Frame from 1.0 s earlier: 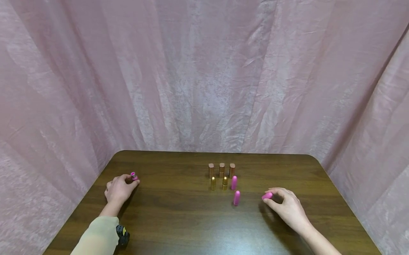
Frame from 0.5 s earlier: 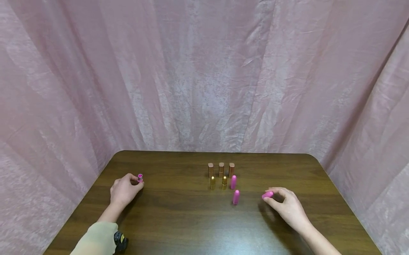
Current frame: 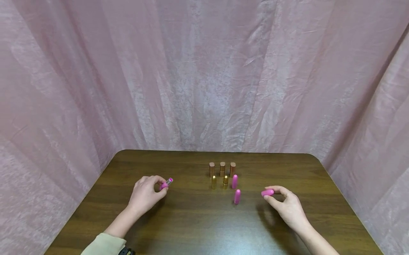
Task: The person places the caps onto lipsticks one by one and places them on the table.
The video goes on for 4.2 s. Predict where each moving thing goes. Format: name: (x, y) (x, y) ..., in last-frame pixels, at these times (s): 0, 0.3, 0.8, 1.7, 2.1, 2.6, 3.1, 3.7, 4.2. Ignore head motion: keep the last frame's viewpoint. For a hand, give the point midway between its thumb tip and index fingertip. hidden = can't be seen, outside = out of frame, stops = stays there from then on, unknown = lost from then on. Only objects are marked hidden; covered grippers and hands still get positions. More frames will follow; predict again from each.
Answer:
pink lipstick tube: (166, 185) (182, 187) (209, 194) (228, 197) (229, 196) (229, 196) (229, 200) (221, 201) (224, 198)
pink lipstick cap: (268, 193) (263, 192) (256, 192) (246, 194) (244, 195) (241, 198) (240, 199) (226, 198) (227, 194)
left hand: (165, 187) (182, 190) (207, 196) (225, 197) (225, 197) (229, 198) (229, 202) (221, 202) (223, 199)
right hand: (262, 191) (258, 190) (250, 192) (241, 194) (239, 195) (236, 198) (234, 199) (241, 198) (255, 198)

